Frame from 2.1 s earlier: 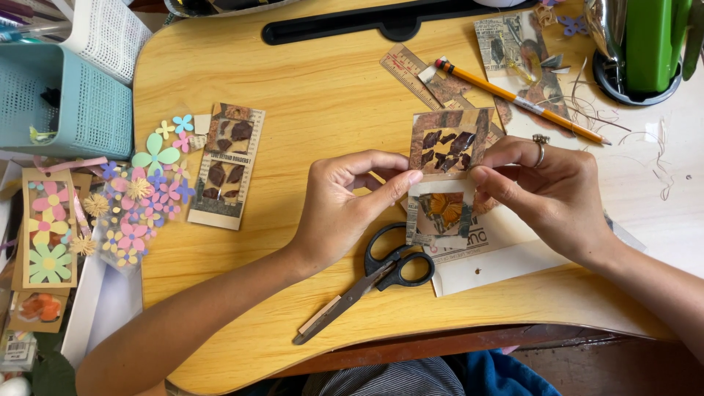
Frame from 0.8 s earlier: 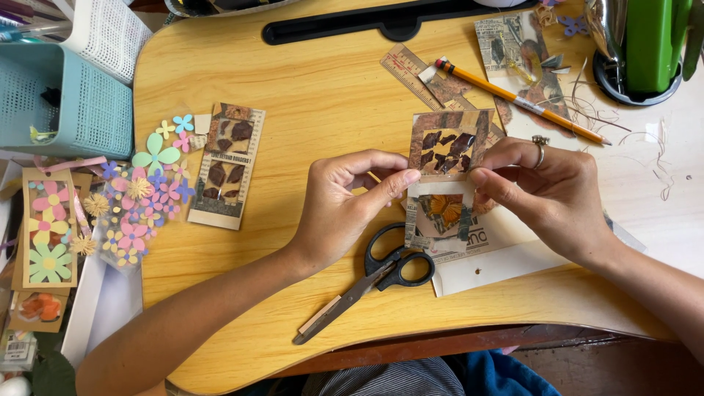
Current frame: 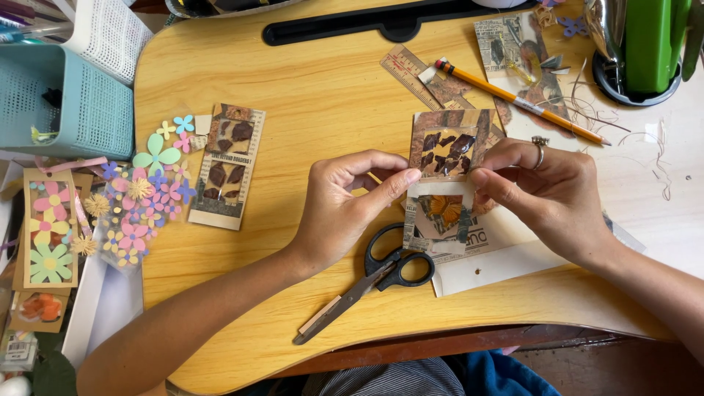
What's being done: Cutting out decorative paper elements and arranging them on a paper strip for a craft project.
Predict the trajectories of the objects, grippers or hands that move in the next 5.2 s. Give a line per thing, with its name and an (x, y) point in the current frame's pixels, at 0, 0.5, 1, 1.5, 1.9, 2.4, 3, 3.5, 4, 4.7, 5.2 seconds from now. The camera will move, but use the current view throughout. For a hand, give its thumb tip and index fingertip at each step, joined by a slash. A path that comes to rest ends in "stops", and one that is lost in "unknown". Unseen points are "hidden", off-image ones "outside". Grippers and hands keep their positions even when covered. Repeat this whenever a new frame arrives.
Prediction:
patterned paper frame with two windows: (443, 184) (442, 184) (439, 192) (438, 195) (438, 195) (442, 192) (440, 191) (441, 184) (431, 181) (435, 190) (384, 144)
clear card with dried petals: (450, 148) (450, 150) (444, 164) (444, 162) (444, 162) (446, 156) (444, 154) (449, 146) (450, 146) (456, 156) (475, 130)
left hand: (415, 176)/(413, 176) (415, 177)/(416, 176) (410, 174)/(417, 163) (413, 177)/(416, 173) (413, 177)/(415, 173) (416, 180)/(417, 181) (413, 178)/(416, 180) (415, 181)/(420, 185) (412, 175)/(416, 181) (414, 183)/(418, 189) (362, 132)/(369, 105)
right hand: (478, 178)/(479, 184) (478, 179)/(479, 190) (471, 190)/(470, 201) (471, 189)/(470, 193) (472, 187)/(472, 195) (478, 182)/(478, 190) (476, 184)/(475, 185) (481, 174)/(476, 180) (466, 188)/(461, 192) (478, 177)/(477, 186) (499, 145)/(497, 158)

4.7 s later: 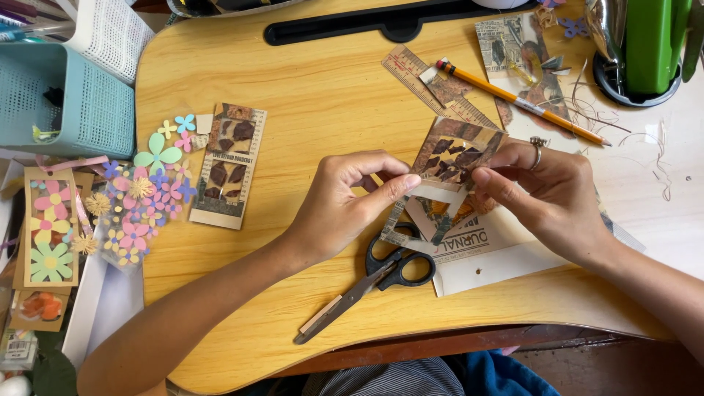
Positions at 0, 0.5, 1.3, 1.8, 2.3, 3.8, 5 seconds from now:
patterned paper frame with two windows: (437, 189) (386, 143) (339, 167) stops
clear card with dried petals: (458, 155) (476, 130) (443, 166) (396, 126) (388, 123) (397, 102) (407, 113)
black-handled scissors: (372, 280) (372, 280) (372, 280) (372, 280) (372, 280) (466, 198) (464, 187)
left hand: (416, 183)/(420, 188) (364, 132)/(370, 105) (419, 188)/(423, 177) (372, 133)/(377, 121) (361, 124)/(373, 117) (360, 119)/(324, 49) (370, 133)/(349, 75)
right hand: (479, 177)/(478, 185) (501, 145)/(498, 158) (472, 196)/(459, 192) (559, 159)/(553, 145) (432, 274)/(410, 246) (449, 264)/(427, 215) (443, 253)/(440, 230)

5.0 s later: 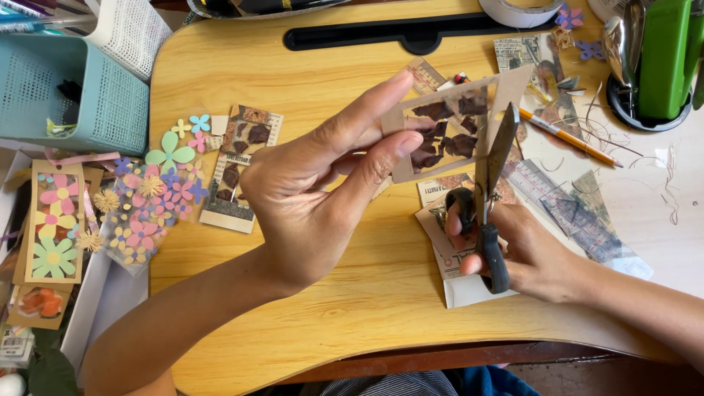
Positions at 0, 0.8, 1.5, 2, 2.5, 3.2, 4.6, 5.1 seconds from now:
clear card with dried petals: (449, 130) (453, 134) (460, 151) (461, 151) (473, 174) (447, 218) (456, 144) (458, 151)
black-handled scissors: (485, 201) (488, 198) (492, 193) (493, 190) (510, 190) (579, 120) (487, 220) (487, 220)
left hand: (408, 146)/(394, 89) (414, 150)/(395, 94) (424, 162)/(408, 104) (424, 161)/(409, 105) (443, 184)/(436, 126) (441, 207)/(470, 124) (439, 180)/(425, 150) (441, 187)/(425, 156)
right hand: (465, 267)/(457, 242) (463, 267)/(456, 241) (455, 255)/(459, 237) (454, 252)/(460, 239) (466, 259)/(461, 233) (505, 183)/(487, 173) (468, 287)/(445, 244) (467, 286)/(446, 243)

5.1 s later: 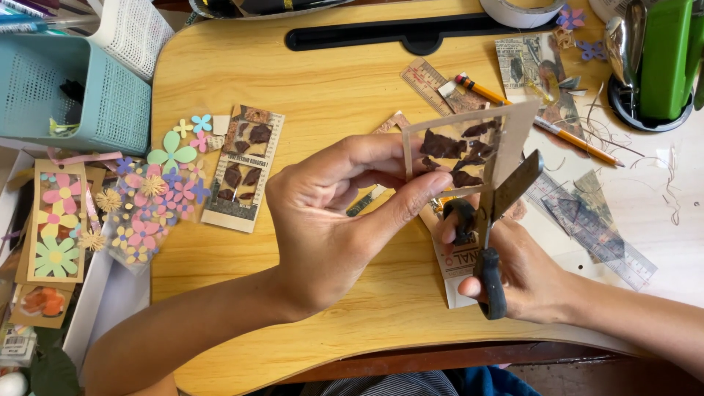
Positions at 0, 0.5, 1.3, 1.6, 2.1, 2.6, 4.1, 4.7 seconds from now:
patterned paper frame with two windows: (372, 171) (372, 171) (372, 171) (372, 171) (372, 171) (372, 171) (372, 171) (379, 151)
clear card with dried petals: (460, 151) (460, 151) (452, 144) (450, 142) (464, 165) (456, 147) (499, 142) (483, 138)
black-handled scissors: (488, 220) (489, 220) (484, 214) (483, 206) (498, 204) (524, 159) (433, 282) (433, 282)
left hand: (443, 186)/(427, 156) (442, 187)/(427, 164) (435, 178)/(418, 153) (435, 177)/(416, 153) (448, 191)/(438, 161) (443, 182)/(434, 153) (379, 155)/(362, 94) (371, 126)/(372, 123)
right hand: (468, 286)/(447, 243) (470, 287)/(449, 241) (460, 274)/(456, 253) (453, 260)/(458, 255) (461, 262)/(460, 253) (483, 231)/(479, 238) (532, 148)/(514, 129) (515, 156)/(510, 136)

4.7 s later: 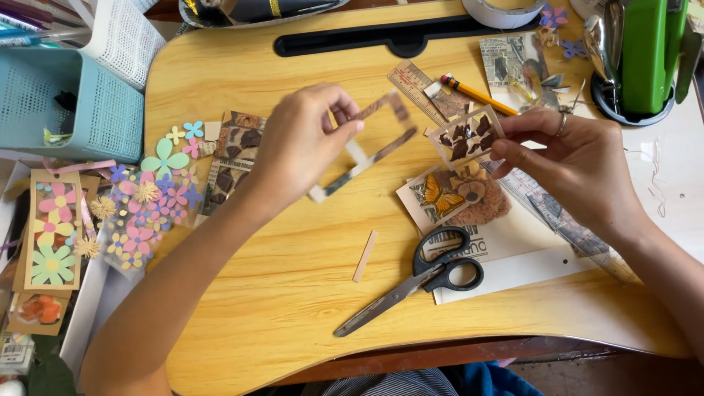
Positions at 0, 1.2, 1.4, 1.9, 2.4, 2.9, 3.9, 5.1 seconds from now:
patterned paper frame with two windows: (356, 151) (449, 203) (459, 198) (461, 204) (460, 201) (453, 205) (460, 215) (457, 218)
clear card with dried petals: (468, 136) (465, 173) (472, 170) (466, 177) (464, 176) (457, 181) (462, 189) (461, 190)
left hand: (359, 128)/(358, 125) (440, 191)/(431, 172) (437, 187)/(445, 172) (437, 188)/(441, 179) (432, 177)/(435, 156) (436, 184)/(432, 171) (438, 190)/(439, 174) (432, 185)/(439, 163)
right hand: (499, 153)/(494, 133) (500, 177)/(500, 162) (512, 170)/(516, 156) (503, 180)/(505, 159) (499, 178)/(505, 145) (498, 175)/(502, 162) (508, 170)/(504, 159) (507, 171)/(506, 163)

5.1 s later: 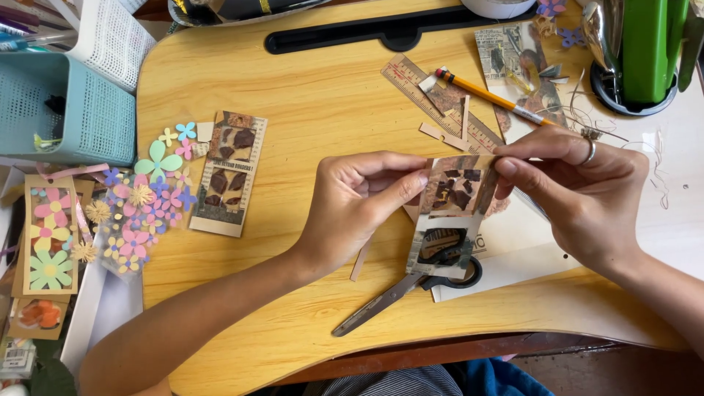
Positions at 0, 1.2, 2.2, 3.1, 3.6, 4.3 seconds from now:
patterned paper frame with two windows: (447, 219) (444, 189) (451, 214) (450, 201) (445, 207) (485, 197)
clear card with dried petals: (455, 188) (453, 162) (459, 184) (453, 171) (443, 175) (449, 186)
left hand: (425, 184)/(432, 161) (419, 167)/(420, 150) (431, 184)/(429, 169) (426, 175)/(425, 164) (416, 167)/(415, 149) (426, 172)/(430, 166)
right hand: (502, 168)/(501, 159) (498, 171)/(485, 159) (505, 175)/(493, 163) (483, 187)/(481, 175) (471, 210)/(469, 188) (488, 177)/(483, 169)

